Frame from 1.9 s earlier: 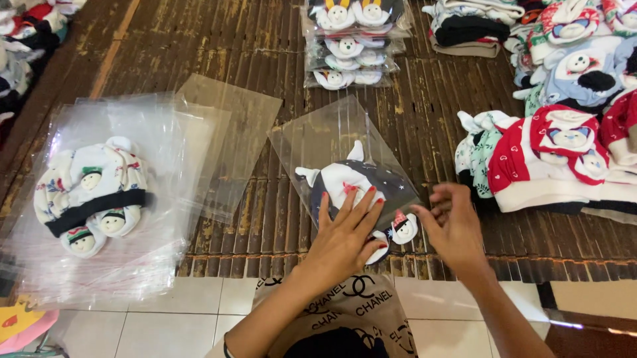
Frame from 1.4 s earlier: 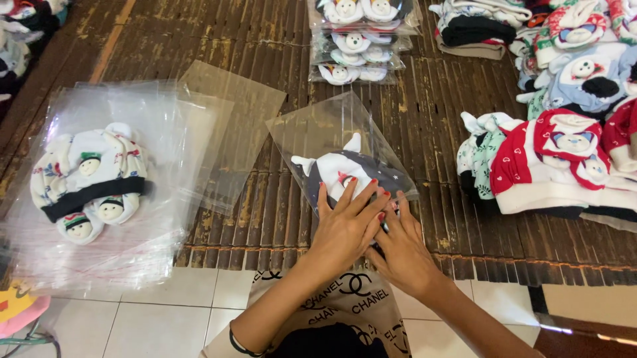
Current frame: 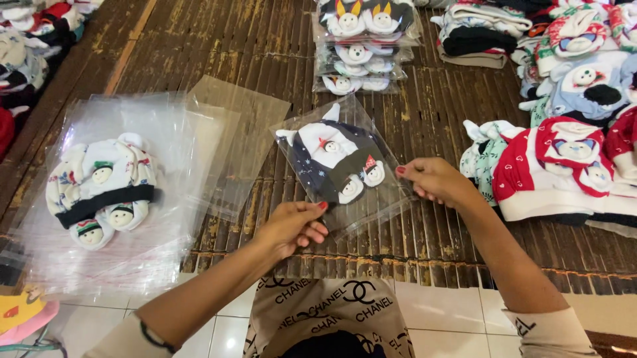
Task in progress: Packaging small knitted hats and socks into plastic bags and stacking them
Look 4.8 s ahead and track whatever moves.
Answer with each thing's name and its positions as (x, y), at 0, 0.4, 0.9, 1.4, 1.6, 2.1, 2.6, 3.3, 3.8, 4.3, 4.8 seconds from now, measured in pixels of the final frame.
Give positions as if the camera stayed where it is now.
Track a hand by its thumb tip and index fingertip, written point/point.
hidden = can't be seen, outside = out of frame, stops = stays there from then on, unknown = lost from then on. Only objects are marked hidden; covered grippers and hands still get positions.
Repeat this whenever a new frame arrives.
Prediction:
navy and white hat with socks: (336, 159) (339, 156) (342, 148) (339, 151) (339, 153) (293, 123) (277, 38) (282, 42) stops
clear plastic bag: (343, 167) (344, 169) (347, 156) (342, 155) (342, 154) (295, 125) (278, 39) (282, 45) stops
red and white hat: (550, 172) (550, 172) (550, 172) (550, 172) (550, 172) (550, 172) (550, 172) (550, 172) (544, 165) (623, 99) (363, 197)
red sock with bear face: (571, 149) (571, 149) (571, 149) (571, 149) (571, 149) (571, 149) (571, 149) hidden hidden hidden (361, 183)
red sock with bear face: (595, 177) (595, 177) (595, 177) (595, 177) (595, 177) hidden hidden hidden hidden hidden (387, 196)
left hand: (321, 205)/(321, 212) (307, 208)/(305, 208) (298, 187)/(299, 185) (300, 181)/(292, 181) (300, 154)/(293, 167) (268, 138)/(257, 128) (252, 44)/(241, 29) (255, 44)/(230, 11) (358, 57)/(368, 40) (442, 162)/(462, 191) (348, 186)/(348, 161)
right hand: (407, 169)/(404, 175) (403, 181)/(403, 187) (409, 166)/(408, 170) (399, 184)/(397, 181) (392, 169)/(400, 160) (341, 152)/(331, 127) (302, 67)/(296, 42) (451, 168)/(442, 151) (551, 199)/(546, 147) outside (399, 190)/(388, 181)

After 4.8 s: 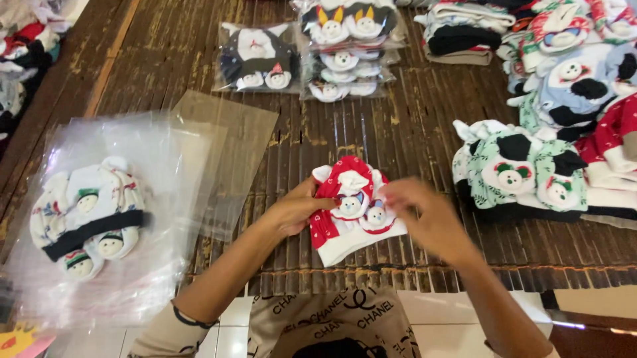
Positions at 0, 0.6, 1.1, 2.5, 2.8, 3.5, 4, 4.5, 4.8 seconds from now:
red and white hat: (353, 211) (343, 197) (336, 198) (342, 192) (342, 187) (337, 187) (340, 185) (346, 186) (348, 188)
red sock with bear face: (349, 202) (332, 187) hidden (376, 185) (335, 228) (328, 232) (326, 231) (335, 241) (335, 241)
red sock with bear face: (376, 214) (361, 200) (354, 196) (399, 196) (399, 196) (399, 196) (399, 196) (414, 192) (424, 194)
left hand: (337, 205)/(335, 178) (317, 186)/(318, 160) (327, 190)/(336, 178) (319, 207)/(319, 208) (325, 201)/(326, 197) (310, 230)/(313, 218) (315, 223)/(315, 221) (348, 214)/(354, 198) (346, 198)/(344, 196)
right hand: (387, 211)/(375, 201) (370, 187)/(375, 168) (344, 208)/(344, 172) (382, 202)/(387, 196) (339, 244)/(340, 236) (340, 246)/(340, 229) (331, 246)/(334, 242) (419, 211)/(415, 194) (435, 194)/(436, 181)

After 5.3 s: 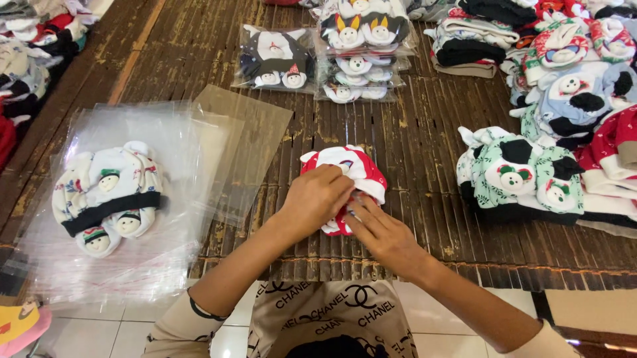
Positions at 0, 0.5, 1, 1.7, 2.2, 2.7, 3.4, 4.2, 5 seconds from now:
red and white hat: (345, 174) (340, 173) (341, 170) (339, 169) (338, 165) (329, 171) (329, 171) (335, 173) (382, 203)
red sock with bear face: (332, 226) (332, 226) (332, 226) (327, 211) (325, 212) (323, 216) (323, 216) (323, 216) (401, 238)
red sock with bear face: (354, 211) (361, 208) (369, 203) (369, 203) (369, 203) (351, 209) (354, 213) (361, 209) (417, 203)
clear plastic bag: (241, 151) (241, 151) (241, 151) (241, 151) (241, 151) (232, 128) (279, 147) (272, 150) (316, 160)
left hand: (348, 186)/(345, 189) (338, 200)/(350, 189) (330, 188)/(341, 189) (313, 211)/(320, 197) (314, 209)/(320, 193) (234, 186)/(228, 184) (311, 209)/(306, 185) (299, 172)/(301, 159) (368, 198)/(372, 181)
right hand: (358, 224)/(347, 215) (384, 219)/(366, 207) (390, 195)/(377, 188) (330, 222)/(333, 212) (327, 225)/(325, 207) (349, 222)/(342, 209) (331, 174)/(329, 178) (352, 181)/(364, 166) (400, 208)/(397, 191)

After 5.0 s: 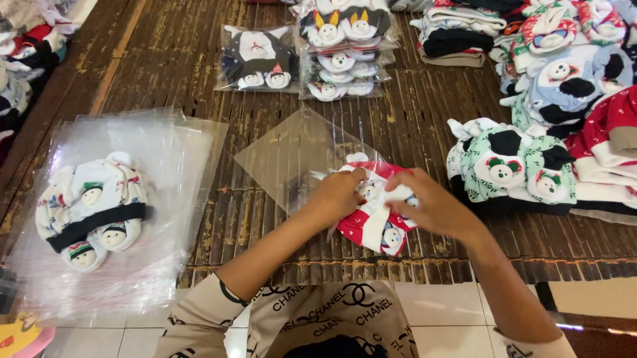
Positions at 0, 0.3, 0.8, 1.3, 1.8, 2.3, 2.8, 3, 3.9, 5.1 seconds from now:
red and white hat: (370, 204) (365, 192) (414, 172) (369, 200) (373, 181) (370, 177) (372, 177) (360, 164) (359, 199) (346, 187)
red sock with bear face: (391, 239) (408, 234) (437, 227) (408, 243) (398, 231) (384, 231) hidden hidden hidden (367, 234)
clear plastic bag: (304, 164) (305, 161) (287, 150) (293, 159) (287, 152) (302, 152) (326, 148) (335, 150) (305, 167) (294, 152)
left hand: (358, 199)/(361, 182) (357, 198)/(362, 175) (316, 170)/(328, 160) (334, 179)/(342, 174) (331, 173)/(342, 162) (349, 167)/(360, 153) (367, 171)/(380, 149) (386, 186)/(399, 163) (316, 179)/(321, 161) (363, 232)/(356, 181)
right hand: (390, 208)/(386, 191) (366, 249)/(367, 199) (424, 215)/(424, 186) (392, 231)/(384, 213) (385, 214)/(383, 195) (372, 214)/(372, 189) (369, 210)/(371, 186) (368, 209)/(367, 188) (374, 239)/(363, 197) (384, 188)/(391, 164)

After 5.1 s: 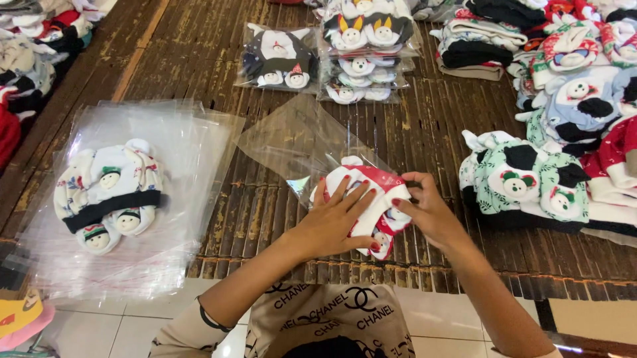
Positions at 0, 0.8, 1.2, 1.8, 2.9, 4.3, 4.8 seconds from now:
red and white hat: (360, 197) (351, 180) (343, 165) (349, 182) (332, 152) stops
red sock with bear face: (378, 246) (332, 216) (333, 202) (338, 220) hidden (316, 183) (314, 182)
red sock with bear face: hidden (366, 218) (366, 194) (369, 219) hidden (353, 176) (352, 180)
clear plastic bag: (314, 159) (339, 154) (332, 150) (345, 175) (335, 165) (331, 157) (330, 160)
left hand: (374, 244)/(371, 192) (333, 233)/(331, 185) (327, 215)/(328, 189) (348, 249)/(348, 205) (363, 229)/(366, 191) (281, 196)/(286, 195) (293, 165)/(292, 175)
right hand: (398, 201)/(406, 177) (376, 241)/(376, 175) (375, 200)/(374, 184) (389, 224)/(390, 208) (335, 217)/(327, 178) (393, 191)/(387, 189) (369, 172)/(376, 158)

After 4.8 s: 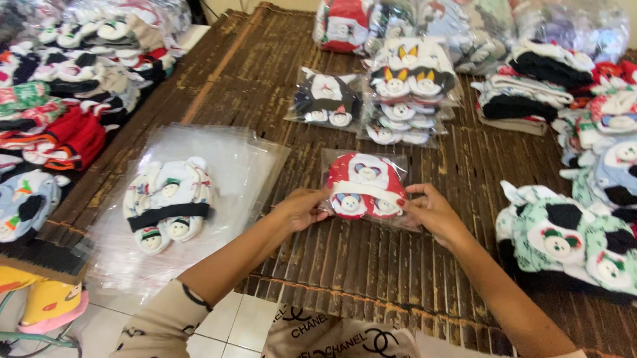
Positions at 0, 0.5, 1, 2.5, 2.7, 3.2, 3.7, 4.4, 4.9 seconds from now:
red and white hat: (366, 178) (317, 127) (321, 77) stops
red sock with bear face: (349, 205) (295, 154) (300, 93) (305, 95) stops
red sock with bear face: (385, 207) (331, 157) (326, 96) (334, 99) stops
clear plastic bag: (366, 186) (318, 134) (321, 83) stops
mint green hat with black brim: (572, 247) (572, 247) (572, 247) (626, 200) (594, 166) (380, 234) (367, 216) (361, 210) (361, 207)
mint green sock with bear face: (557, 234) (557, 234) (557, 234) hidden hidden (358, 227) (346, 209) (347, 210) (341, 213)
mint green sock with bear face: (613, 259) hidden hidden hidden hidden (400, 220) (382, 204) (380, 191) (357, 180)
left hand: (331, 187)/(328, 196) (287, 135)/(278, 132) (294, 82)/(287, 77) (434, 223)/(443, 229) (420, 190)/(447, 218) (367, 220)/(364, 190) (343, 196)/(328, 150) (337, 228)/(341, 213) (348, 212)/(349, 205)
right hand: (403, 201)/(411, 189) (353, 158)/(355, 132) (329, 114)/(328, 94) outside (627, 201)/(621, 179) (416, 200)/(412, 203) (392, 190)/(390, 188) (378, 222)/(372, 219) (378, 193)/(372, 186)

